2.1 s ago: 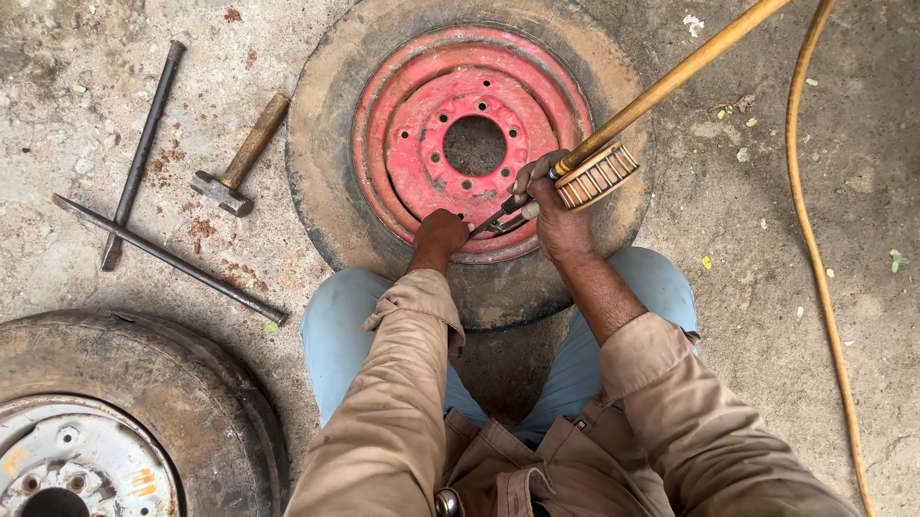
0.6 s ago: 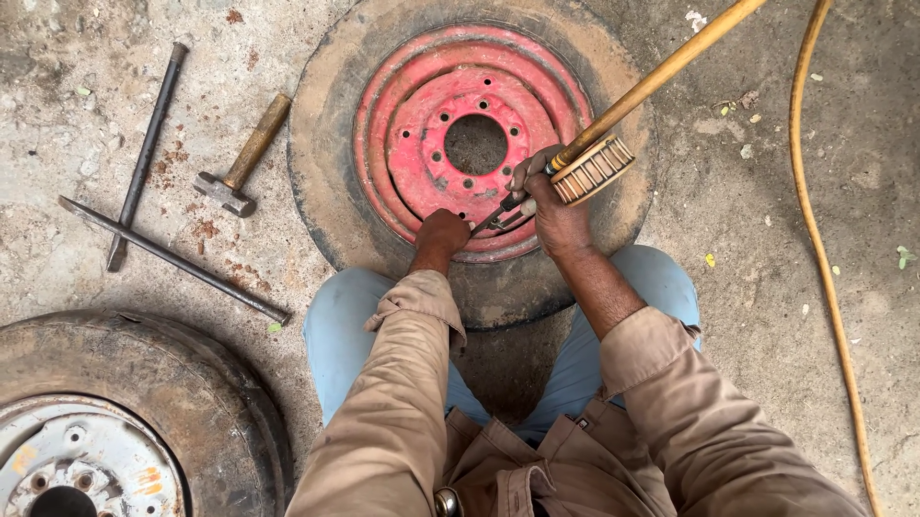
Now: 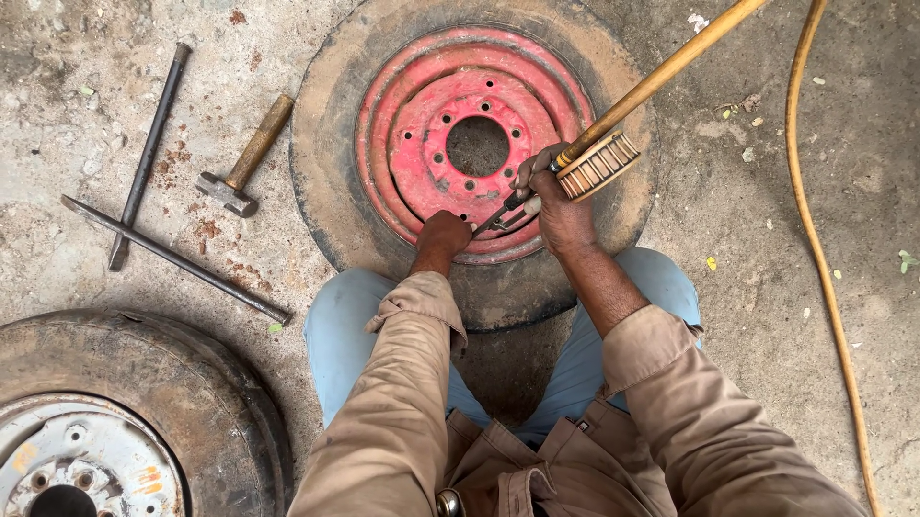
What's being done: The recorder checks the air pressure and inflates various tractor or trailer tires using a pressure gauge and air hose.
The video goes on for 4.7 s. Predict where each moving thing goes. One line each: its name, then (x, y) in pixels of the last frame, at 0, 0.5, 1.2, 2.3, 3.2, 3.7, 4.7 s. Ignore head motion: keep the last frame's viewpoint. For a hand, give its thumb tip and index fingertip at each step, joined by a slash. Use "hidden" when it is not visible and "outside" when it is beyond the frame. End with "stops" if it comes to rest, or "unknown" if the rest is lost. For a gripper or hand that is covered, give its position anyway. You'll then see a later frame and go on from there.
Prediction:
round tire pressure gauge: (597, 167) (583, 162) (572, 160) (584, 177) stops
yellow air hose with inflator nozzle: (565, 158) (553, 155) (545, 150) (553, 165) stops
right hand: (534, 173)/(540, 163) (525, 171)/(529, 160) (512, 167)/(521, 159) (524, 179)/(530, 171) stops

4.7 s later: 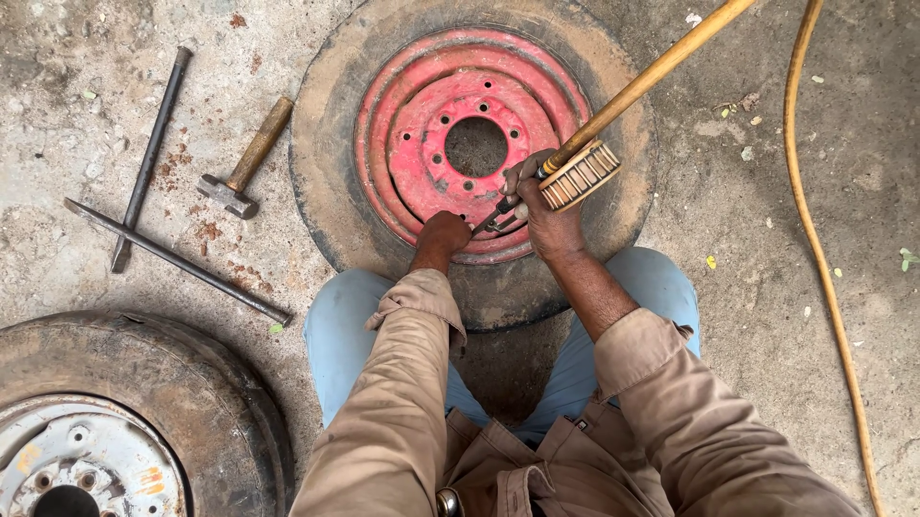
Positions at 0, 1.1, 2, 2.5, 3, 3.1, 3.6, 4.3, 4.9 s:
round tire pressure gauge: (579, 175) (589, 175) (579, 179) (577, 181) (589, 180) (599, 176) (596, 170) (600, 167) (592, 130)
yellow air hose with inflator nozzle: (552, 164) (562, 162) (554, 166) (553, 169) (561, 170) (569, 165) (568, 160) (572, 156) (567, 126)
right hand: (522, 179)/(527, 170) (530, 178)/(535, 170) (523, 183)/(529, 172) (521, 186)/(529, 176) (529, 185)/(537, 177) (535, 180)/(542, 170) (533, 176)/(538, 166) (537, 174)/(541, 162) (532, 141)/(536, 130)

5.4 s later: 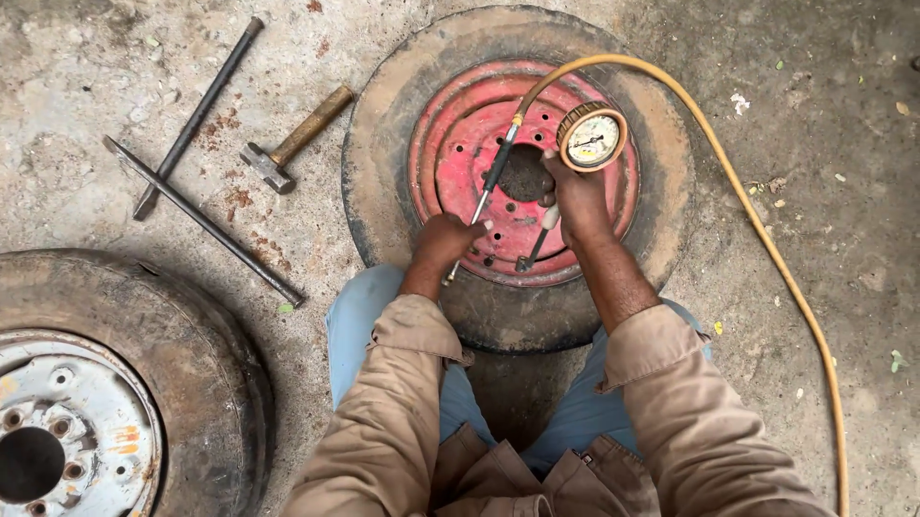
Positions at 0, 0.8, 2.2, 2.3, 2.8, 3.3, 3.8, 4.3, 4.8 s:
round tire pressure gauge: (591, 138) (549, 190) (529, 154) (524, 150) (583, 138) (577, 219) (588, 227) (581, 231) (594, 234)
yellow air hose with inflator nozzle: (515, 126) (492, 105) (502, 118) (502, 122) (554, 146) (593, 189) (616, 201) (608, 206) (620, 208)
left hand: (488, 223)/(466, 237) (505, 233)/(488, 240) (464, 203)/(468, 204) (440, 193)/(442, 197) (456, 222)/(457, 222) (507, 243)/(482, 258) (502, 249)/(478, 248) stops
right hand: (550, 156)/(546, 168) (511, 189)/(508, 190) (510, 175)/(508, 181) (501, 170)/(499, 177) (534, 182)/(537, 167) (531, 224)/(539, 205) (541, 227)/(541, 220) (537, 229)/(539, 224) (547, 231)/(548, 223)

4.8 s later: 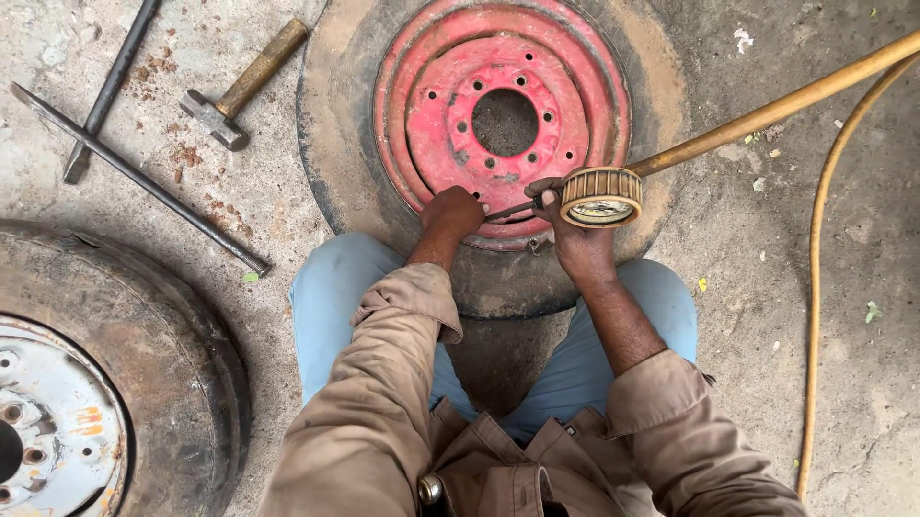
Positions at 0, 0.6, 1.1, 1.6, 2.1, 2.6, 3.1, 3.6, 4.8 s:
round tire pressure gauge: (601, 198) (577, 198) (572, 195) (570, 197) (572, 192) (564, 196) (561, 194) (554, 192) (566, 189)
yellow air hose with inflator nozzle: (634, 169) (609, 165) (606, 160) (604, 164) (607, 160) (600, 165) (600, 162) (593, 159) (605, 158)
right hand: (548, 195)/(548, 184) (529, 196)/(525, 190) (525, 200)/(524, 190) (526, 196)/(523, 190) (528, 196)/(526, 187) (529, 200)/(530, 189) (527, 201)/(525, 189) (523, 202)/(524, 190) (529, 198)/(531, 187)

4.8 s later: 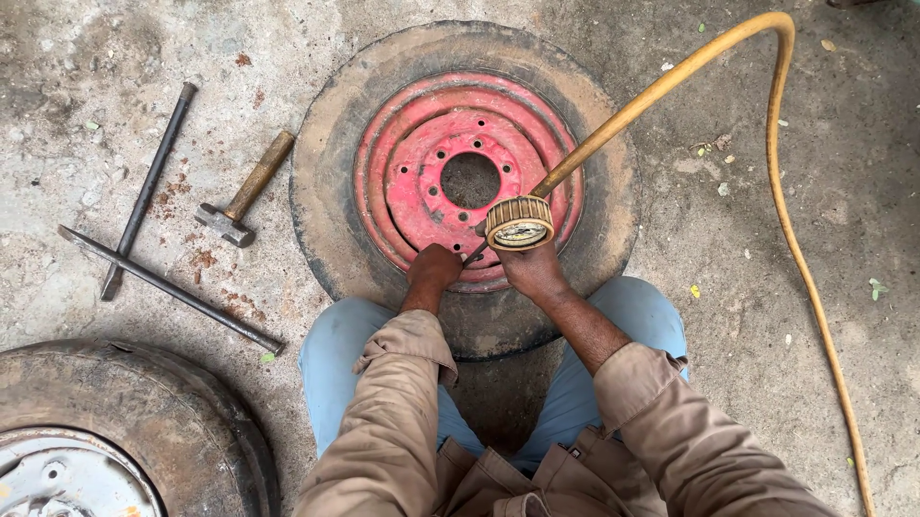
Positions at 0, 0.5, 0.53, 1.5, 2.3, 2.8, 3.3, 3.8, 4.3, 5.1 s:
round tire pressure gauge: (519, 224) (518, 225) (518, 225) (518, 222) (496, 178) (491, 198) (510, 187) (543, 208) (553, 222) (567, 220)
yellow air hose with inflator nozzle: (539, 191) (538, 192) (538, 192) (541, 188) (421, 76) (412, 76) stops
left hand: (464, 256)/(443, 262) (463, 257)/(443, 262) (462, 257)/(443, 261) (460, 257)/(443, 262) (376, 207)/(372, 229) (461, 244)/(446, 250) (455, 253)/(448, 256) (452, 244)/(444, 253) (440, 245)/(435, 240) (436, 247)/(429, 240)
right hand: (490, 238)/(489, 228) (488, 239)/(492, 229) (488, 239)/(492, 229) (488, 237)/(488, 229) (467, 189)/(465, 185) (455, 197)/(450, 204) (471, 187)/(467, 200) (509, 212)/(504, 220) (523, 230)/(518, 234) (538, 232)/(532, 234)

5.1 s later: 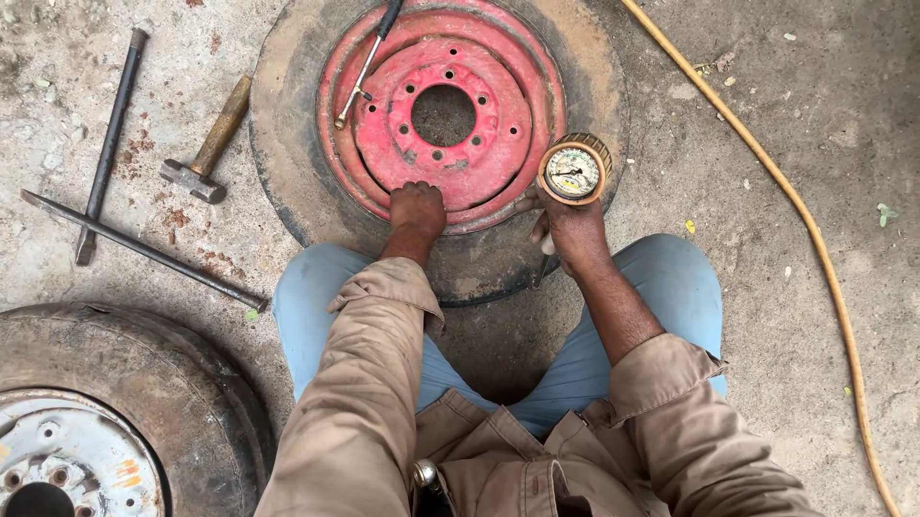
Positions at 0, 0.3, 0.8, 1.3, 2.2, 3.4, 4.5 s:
round tire pressure gauge: (574, 169) (577, 171) (579, 173) (573, 176) (530, 203) (567, 205) outside
yellow air hose with inflator nozzle: (392, 10) (392, 10) (392, 10) (392, 10) (392, 10) outside outside
left hand: (437, 204)/(430, 197) (436, 201)/(430, 196) (443, 202)/(432, 193) (451, 202)/(436, 202) (442, 206)/(438, 203) (445, 1)/outside outside
right hand: (542, 184)/(536, 186) (543, 182)/(537, 186) (544, 185)/(538, 188) (541, 190)/(536, 193) (511, 218)/(508, 230) (555, 240)/(557, 255) unknown

